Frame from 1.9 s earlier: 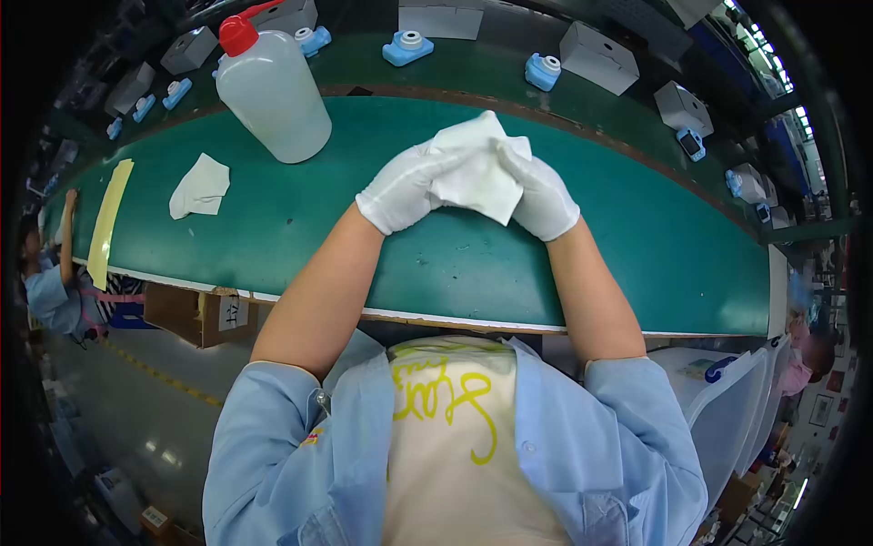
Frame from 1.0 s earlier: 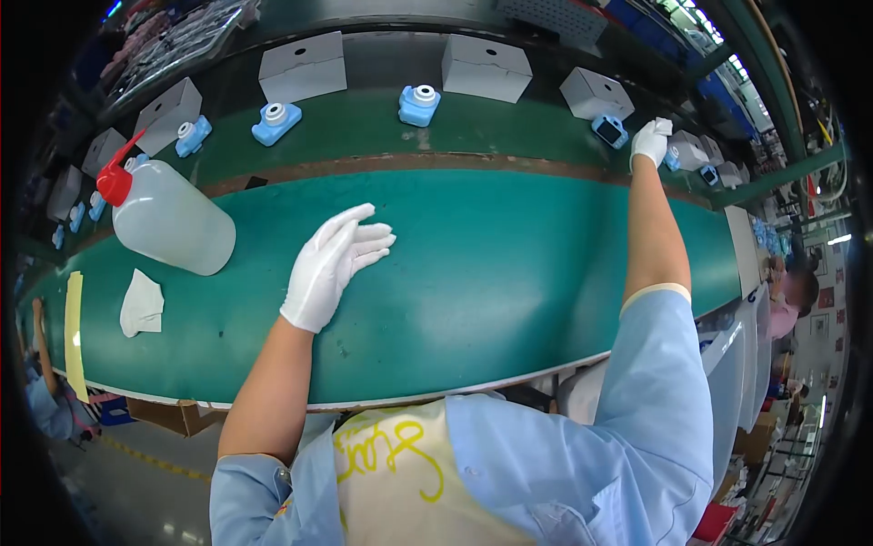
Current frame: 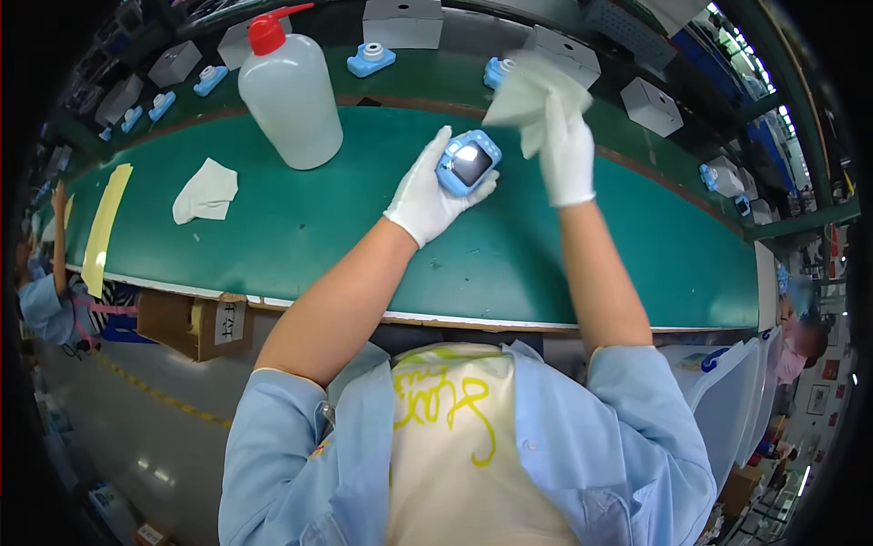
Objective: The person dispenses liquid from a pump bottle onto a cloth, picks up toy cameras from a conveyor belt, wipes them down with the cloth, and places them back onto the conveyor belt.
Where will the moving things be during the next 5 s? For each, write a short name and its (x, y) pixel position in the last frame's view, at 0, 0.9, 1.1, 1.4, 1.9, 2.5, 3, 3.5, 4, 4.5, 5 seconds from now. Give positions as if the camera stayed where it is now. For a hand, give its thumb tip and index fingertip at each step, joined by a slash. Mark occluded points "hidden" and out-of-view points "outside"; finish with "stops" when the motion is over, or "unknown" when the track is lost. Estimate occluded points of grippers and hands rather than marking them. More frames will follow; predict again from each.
white wiping cloth: (532, 93) (479, 121) (443, 160) (437, 133) (459, 134) (461, 108) (502, 129) (514, 117) (573, 103) (704, 154) (671, 144)
blue toy camera: (468, 162) (460, 160) (454, 168) (445, 178) (428, 163) (430, 159) (444, 156) (514, 83) (515, 70) stops
blue toy camera: (709, 176) (709, 176) (709, 176) (709, 176) (709, 176) (709, 176) (709, 176) (709, 176) (709, 176) (709, 176) (668, 124)
left hand: (444, 134)/(469, 138) (437, 122)/(464, 126) (417, 129)/(458, 124) (432, 130)/(455, 126) (448, 152)/(441, 128) (416, 125)/(444, 122) (424, 121)/(452, 114) (438, 120)/(473, 133) (457, 131)/(481, 140) (458, 130)/(484, 135) (459, 125)/(486, 131)
right hand: (534, 114)/(529, 109) (468, 126)/(468, 124) (439, 182)/(436, 159) (449, 152)/(436, 134) (460, 147)/(445, 137) (447, 146)/(438, 119) (537, 123)/(509, 122) (510, 95)/(519, 83) (603, 89)/(590, 89) (703, 156)/(712, 149) (656, 143)/(665, 142)

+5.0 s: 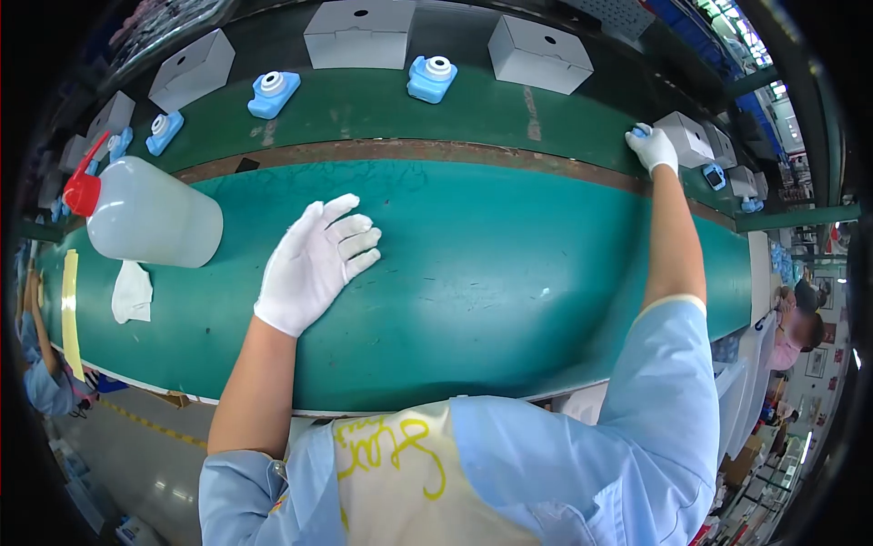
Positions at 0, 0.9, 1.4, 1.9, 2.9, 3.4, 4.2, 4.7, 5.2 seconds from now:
white wiping cloth: (646, 146) (361, 201) (278, 272) (305, 274) (317, 241) (276, 283) (289, 293) (448, 198) (280, 276)
blue toy camera: (640, 134) (292, 269) (273, 324) (278, 323) (285, 322) hidden hidden (316, 291) (336, 230)
left hand: (317, 204)/(356, 200) (362, 267)/(323, 205) (359, 265)/(332, 217) (367, 278)/(358, 243) (290, 221)/(344, 201) (380, 277)/(352, 221) (374, 261)/(361, 225) (276, 215)/(357, 210) (280, 212)/(332, 204)
right hand: (629, 135)/(641, 131) (366, 183)/(355, 200) (288, 321)/(295, 285) (285, 326)/(282, 299) (340, 296)/(316, 268) (300, 295)/(272, 271) (313, 328)/(284, 305) (474, 165)/(457, 147) (317, 322)/(290, 308)

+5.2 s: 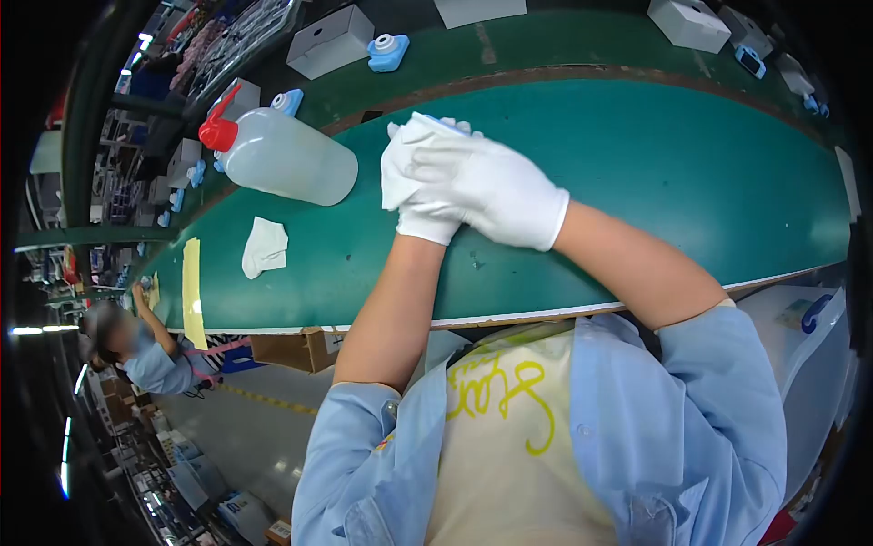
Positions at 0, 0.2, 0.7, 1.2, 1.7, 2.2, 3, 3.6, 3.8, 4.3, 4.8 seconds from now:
white wiping cloth: (409, 157) (468, 107) (494, 173) (480, 57) (498, 58) (497, 97) (712, 34) (597, 57) (460, 125) (421, 113) (405, 155)
blue toy camera: (450, 127) (478, 157) (445, 147) (471, 69) (457, 27) stops
blue toy camera: (750, 60) (750, 60) (750, 60) (750, 60) (750, 60) (750, 60) (706, 37) (648, 56) (421, 201) (358, 213) (370, 164)
left hand: (402, 126)/(444, 115) (485, 139)/(487, 117) (467, 140)/(446, 111) (448, 122)/(463, 114) (465, 126)/(482, 123) (423, 125)/(457, 116) (493, 138)/(503, 139) (476, 123)/(496, 112) (427, 121)/(471, 109) (427, 130)/(445, 108) (411, 129)/(447, 108)
right hand: (444, 193)/(419, 183) (478, 115)/(454, 103) (475, 125)/(451, 136) (483, 78)/(502, 59) (501, 43)/(494, 39) (527, 65)/(505, 73) (714, 27)/(721, 29) (600, 69)/(577, 51) (454, 157)/(444, 135) (422, 155)/(409, 122) (412, 193)/(393, 152)

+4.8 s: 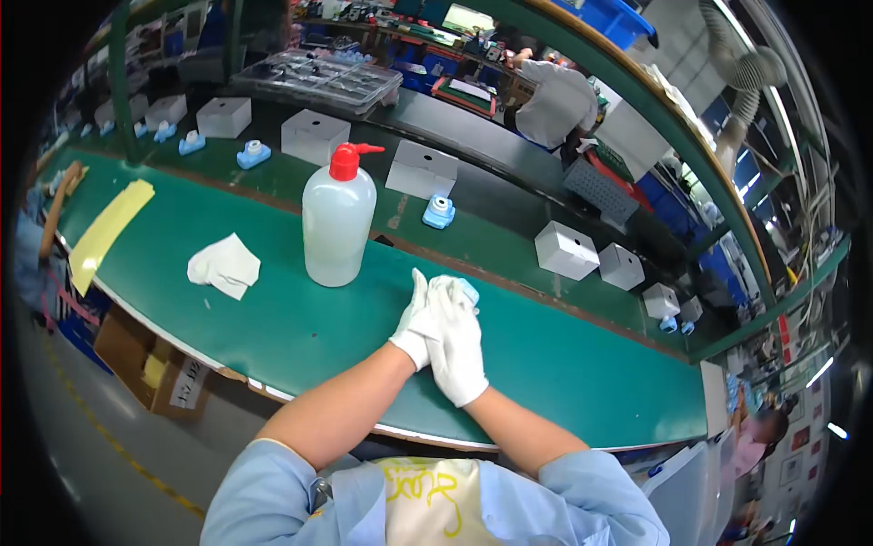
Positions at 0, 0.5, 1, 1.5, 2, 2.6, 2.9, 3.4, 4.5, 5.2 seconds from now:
white wiping cloth: (445, 293) (450, 305) (474, 282) (490, 283) (462, 300) (477, 268) (417, 305) (484, 325) (489, 303) (502, 318)
blue toy camera: (468, 291) (496, 317) (489, 322) (483, 327) (467, 320) (447, 310) (460, 290) (475, 293) (465, 222) (465, 222)
left hand: (436, 275)/(458, 276) (497, 319)/(492, 306) (489, 317)/(490, 294) (487, 336)/(489, 305) (482, 324)/(485, 300) (453, 285)/(474, 285) (460, 291)/(471, 292) (461, 282)/(450, 275) (454, 283)/(460, 287) (464, 295)/(463, 291)
right hand: (434, 319)/(436, 286) (452, 329)/(442, 304) (468, 311)/(468, 288) (491, 300)/(481, 284) (447, 335)/(449, 296) (456, 296)/(451, 270) (439, 306)/(438, 278) (476, 288)/(478, 281) (509, 289)/(491, 281) (516, 300)/(502, 301)

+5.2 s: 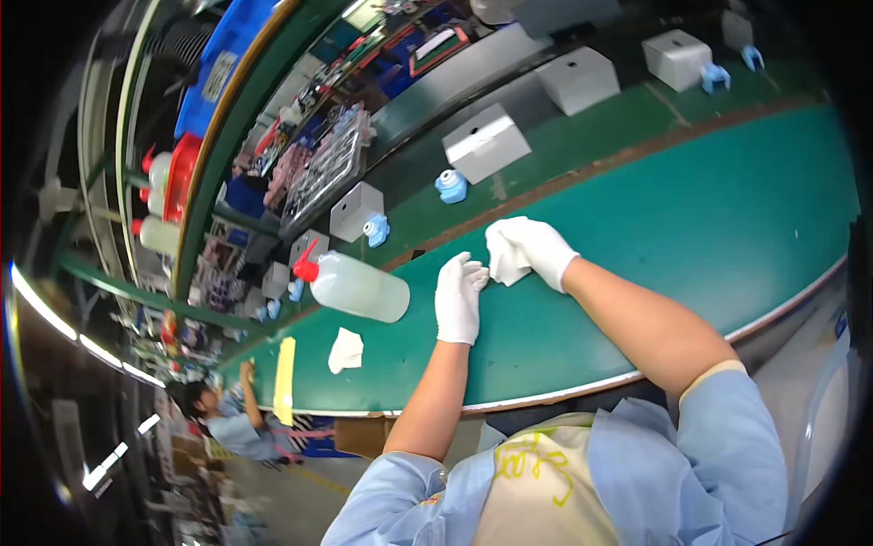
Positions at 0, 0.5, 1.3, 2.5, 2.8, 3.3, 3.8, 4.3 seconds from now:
white wiping cloth: (506, 254) (503, 238) (513, 225) (516, 233) (521, 226) (426, 242) (314, 234) (327, 235)
left hand: (456, 264)/(465, 256) (465, 212)/(492, 207) (480, 213)/(507, 199) (481, 213)/(509, 201) (478, 225)/(486, 212) (358, 301)/(310, 305) (384, 279)/(322, 285) (366, 290)/(319, 294)
right hand: (504, 227)/(493, 240) (496, 229)/(492, 232) (513, 204)/(505, 202) (514, 223)/(510, 238) (529, 201)/(518, 203) (420, 213)/(416, 227) (319, 214)/(314, 227) (317, 209)/(310, 221)

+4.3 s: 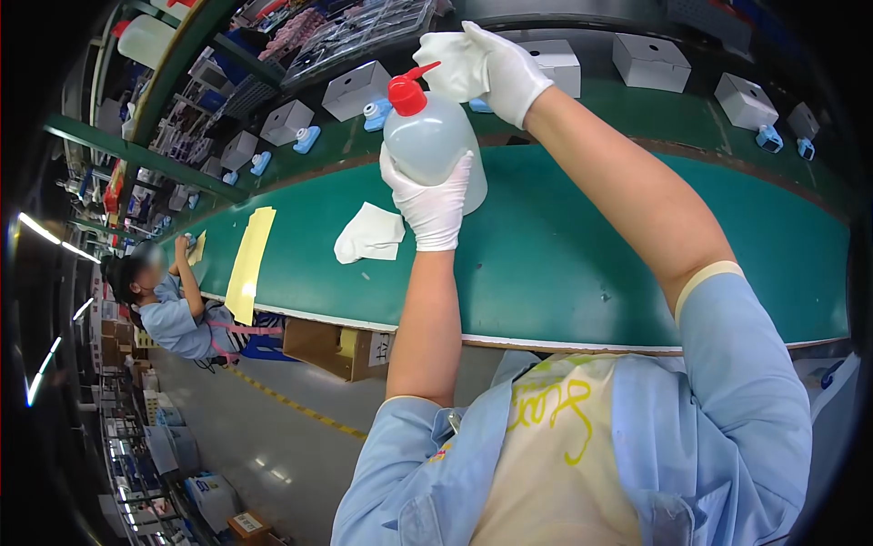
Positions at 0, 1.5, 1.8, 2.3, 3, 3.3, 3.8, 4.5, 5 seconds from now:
white wiping cloth: (452, 66) (699, 120) (737, 118) (705, 119) (657, 173) (651, 185) (679, 185) (656, 200) (694, 219)
blue toy camera: (769, 138) (769, 138) (719, 128) (673, 141) (610, 237) (594, 237) (608, 226) (603, 220) (600, 216)
left hand: (472, 159)/(388, 143) (400, 211)/(386, 194) (508, 221)/(510, 209) (629, 210)/(622, 192) (632, 197)/(669, 201) (633, 199)/(654, 188) (709, 244)/(644, 180) (642, 186)/(664, 174) (639, 187)/(652, 180)
right hand: (465, 26)/(430, 39) (708, 118)/(711, 120) (734, 119)/(737, 110) (707, 141)/(695, 126) (651, 212)/(642, 188) (662, 220)/(643, 202) (689, 192)/(672, 193) (675, 252)/(671, 204) (715, 217)/(697, 214)

